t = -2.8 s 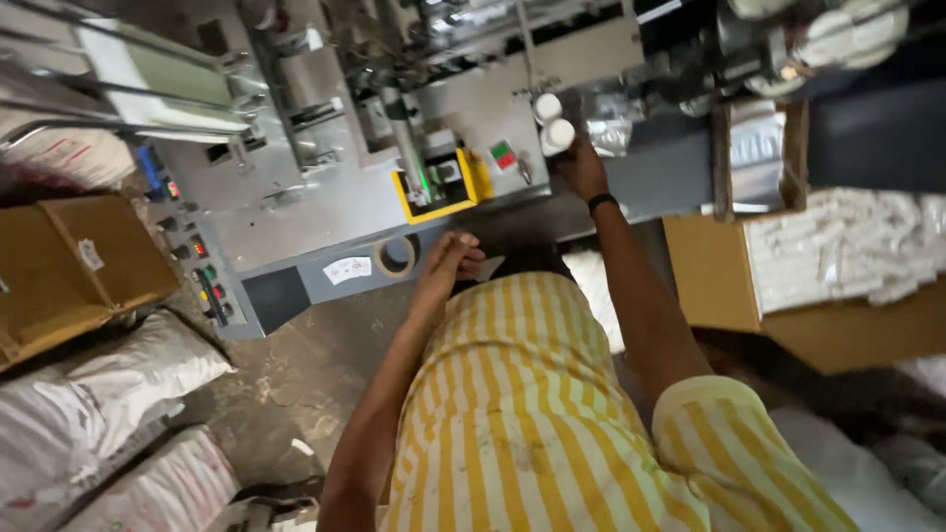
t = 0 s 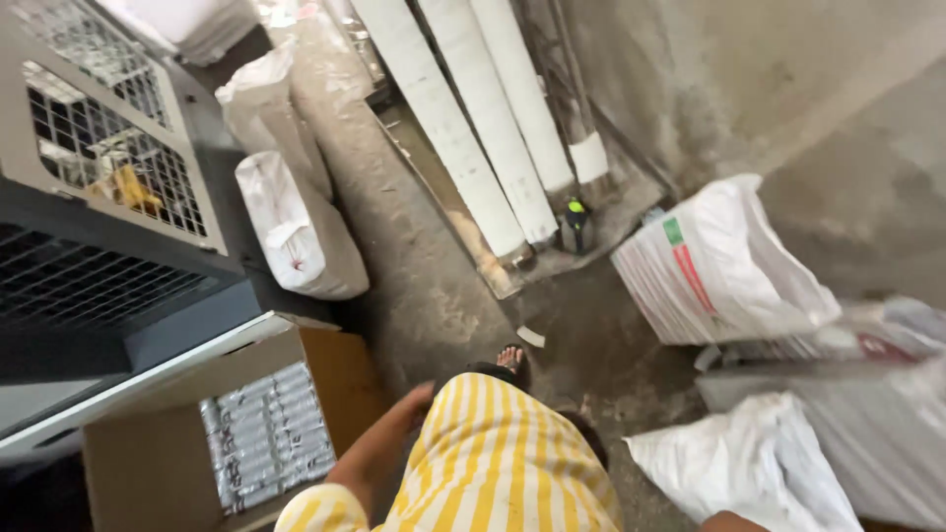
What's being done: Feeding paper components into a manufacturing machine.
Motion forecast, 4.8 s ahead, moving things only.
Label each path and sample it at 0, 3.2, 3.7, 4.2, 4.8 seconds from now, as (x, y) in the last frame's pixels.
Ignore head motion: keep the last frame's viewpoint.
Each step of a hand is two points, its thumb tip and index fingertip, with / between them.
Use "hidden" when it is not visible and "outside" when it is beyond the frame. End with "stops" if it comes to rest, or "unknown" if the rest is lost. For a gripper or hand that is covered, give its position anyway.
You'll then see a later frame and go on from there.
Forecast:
thick stack of printed paper cup blanks: hidden hidden (459, 501) outside outside

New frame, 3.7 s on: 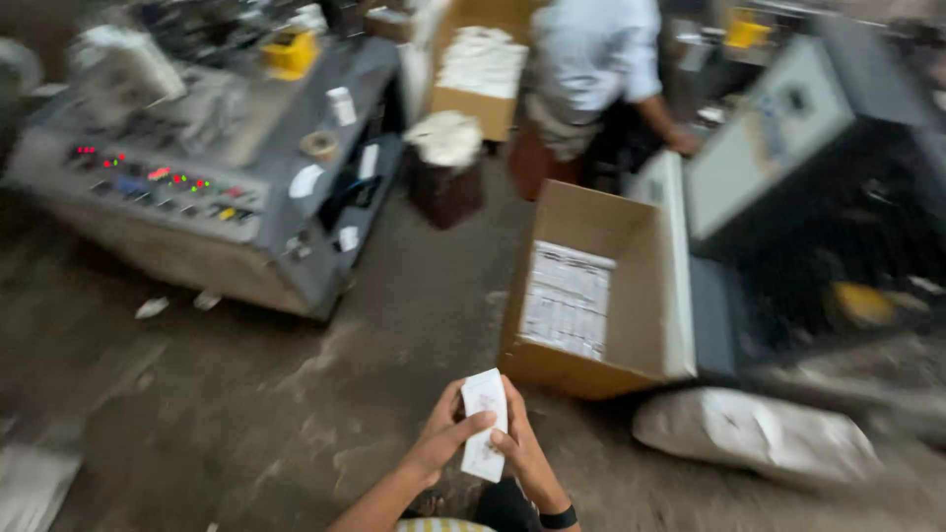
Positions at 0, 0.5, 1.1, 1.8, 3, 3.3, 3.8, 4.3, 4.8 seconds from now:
thick stack of printed paper cup blanks: (483, 424) (426, 264) (343, 158) (276, 110) (254, 67) (259, 67) (259, 67) (259, 67) (246, 51)
thin bunch of printed paper cup blanks: hidden hidden hidden hidden hidden (208, 20) (195, 6) (232, 69) (242, 97)
left hand: (488, 411)/(480, 382) (414, 220)/(408, 231) (290, 152)/(303, 164) (248, 72)/(257, 86) (248, 74)/(252, 87) (179, 18)/(195, 21) outside/(172, 9) (240, 80)/(228, 73) (247, 110)/(237, 97)
right hand: (494, 430)/(499, 378) (425, 212)/(413, 208) (326, 105)/(319, 118) (243, 48)/(240, 57) (248, 26)/(236, 12) (229, 31)/outside (212, 10)/(210, 6) (254, 68)/(238, 63) (254, 37)/(241, 27)

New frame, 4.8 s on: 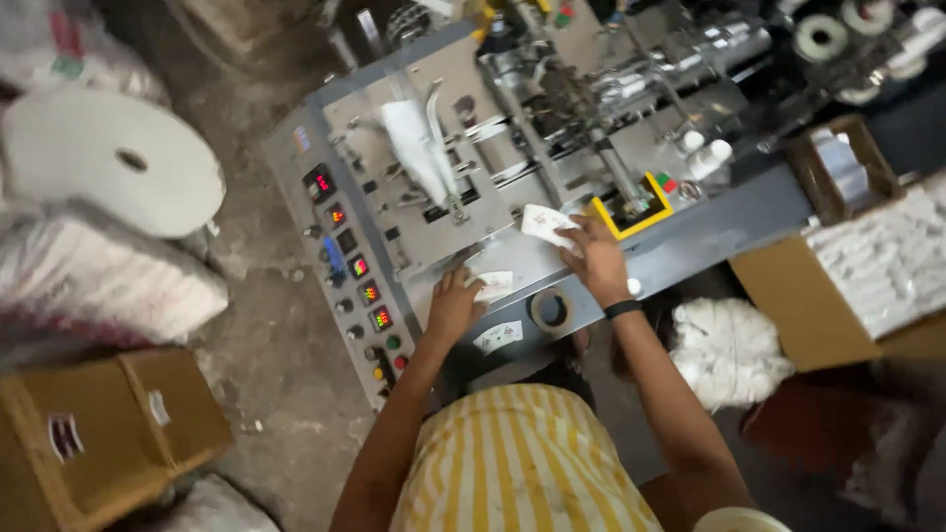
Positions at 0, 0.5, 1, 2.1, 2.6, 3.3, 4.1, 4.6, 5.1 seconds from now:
thin bunch of printed paper cup blanks: (491, 285) (472, 261) (472, 284) (457, 267) (477, 289) (516, 232) (492, 287) (480, 289) (485, 282)
left hand: (480, 310)/(484, 284) (428, 220)/(463, 237) (464, 265)/(459, 264) (403, 225)/(441, 248) (474, 295)/(467, 282) (491, 264)/(485, 242) (470, 255)/(479, 289) (470, 310)/(474, 292) (477, 294)/(470, 278)
right hand: (564, 251)/(560, 230) (485, 312)/(467, 261) (487, 296)/(483, 276) (473, 306)/(464, 277) (495, 299)/(487, 276) (535, 272)/(533, 233) (472, 341)/(472, 325) (497, 300)/(485, 270) (559, 253)/(560, 226)

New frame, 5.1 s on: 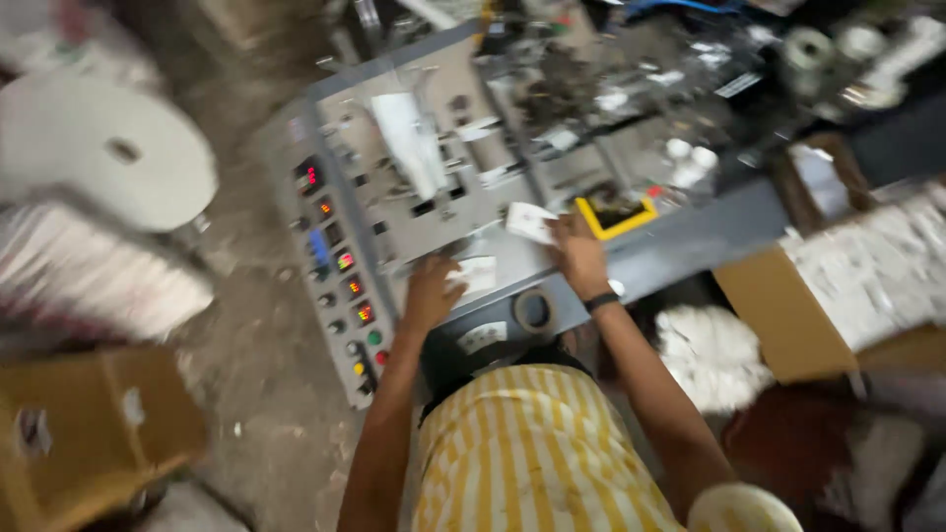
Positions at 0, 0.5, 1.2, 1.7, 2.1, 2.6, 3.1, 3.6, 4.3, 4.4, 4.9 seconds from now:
thin bunch of printed paper cup blanks: (475, 275) (456, 255) (447, 282) (473, 269) (495, 237) (474, 290) (475, 279) (472, 268) (451, 260) (451, 268) (459, 293)
left hand: (466, 287)/(459, 271) (414, 216)/(443, 231) (424, 239)/(451, 280) (460, 294)/(466, 273) (482, 264)/(474, 237) (510, 295)/(489, 274) (461, 246)/(472, 291) (462, 287)/(456, 269) (408, 225)/(436, 234) (390, 226)/(434, 247) (453, 238)/(453, 280)
right hand: (548, 248)/(549, 220) (474, 308)/(463, 256) (448, 318)/(444, 265) (545, 240)/(547, 222) (508, 268)/(511, 228) (458, 321)/(465, 262) (457, 335)/(461, 315) (490, 263)/(493, 235) (465, 308)/(457, 254) (458, 305)/(480, 244) (449, 332)/(463, 324)

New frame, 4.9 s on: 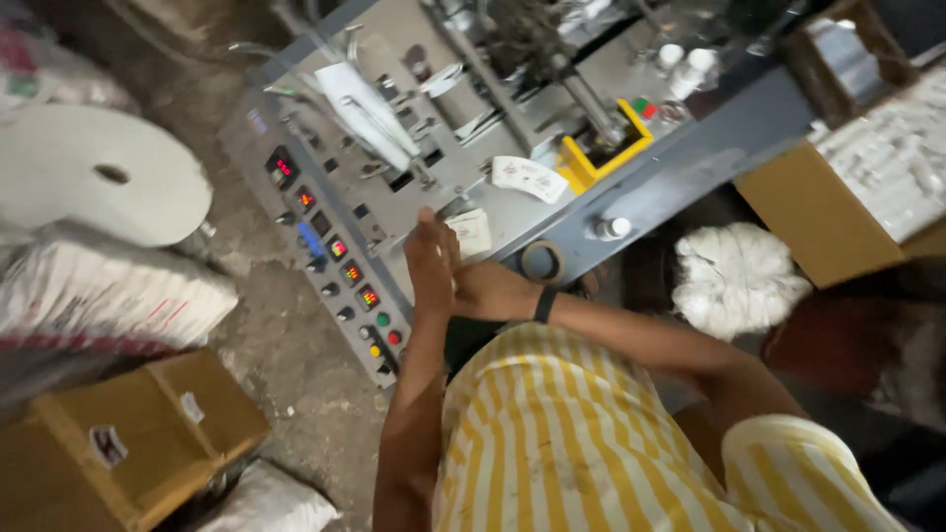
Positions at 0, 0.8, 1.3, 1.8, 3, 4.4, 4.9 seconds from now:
thin bunch of printed paper cup blanks: (451, 266) (468, 234) (427, 257) (427, 257) (466, 259) (437, 239) (457, 273)
left hand: (431, 211)/(440, 256) (462, 257)/(452, 228) (361, 222)/(412, 242) (369, 233)/(417, 244) (412, 217)/(460, 244) (376, 207)/(418, 215) (419, 218)/(443, 256)
right hand: (449, 307)/(464, 296) (532, 195)/(536, 168) (441, 288)/(451, 228) (448, 288)/(440, 246) (454, 297)/(454, 244) (456, 283)/(434, 238) (451, 302)/(467, 289)

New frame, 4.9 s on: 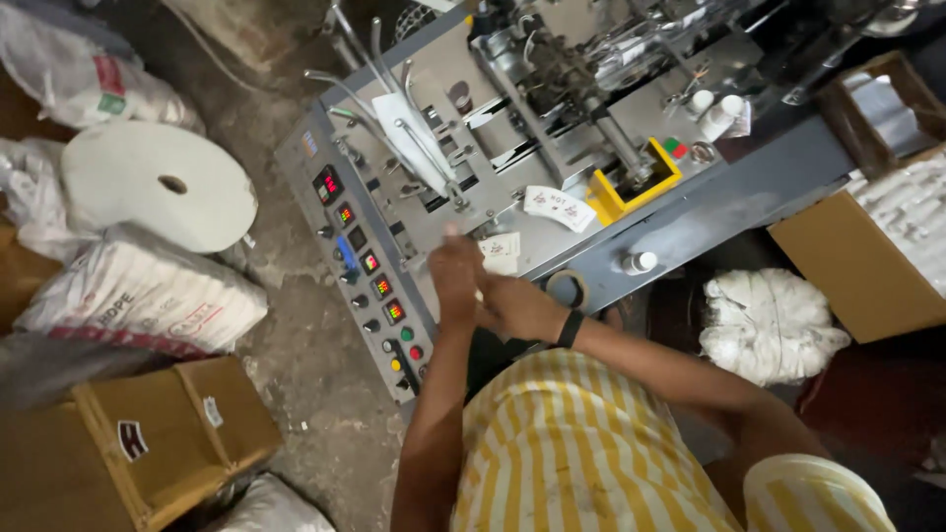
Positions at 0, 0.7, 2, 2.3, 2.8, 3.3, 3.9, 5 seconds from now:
thin bunch of printed paper cup blanks: (480, 290) (494, 256) (497, 257) (497, 256) (465, 267) (457, 279) (496, 258) (489, 264)
left hand: (449, 234)/(468, 271) (488, 271)/(478, 238) (487, 274)/(484, 255) (488, 272)/(482, 244) (417, 233)/(451, 244) (427, 247)/(458, 258) (485, 272)/(482, 252) (493, 273)/(490, 247)
right hand: (473, 318)/(489, 307) (559, 226)/(549, 197) (524, 241)/(530, 210) (561, 221)/(557, 199) (484, 305)/(479, 253) (474, 313)/(482, 288) (544, 252)/(546, 233) (504, 303)/(494, 265)

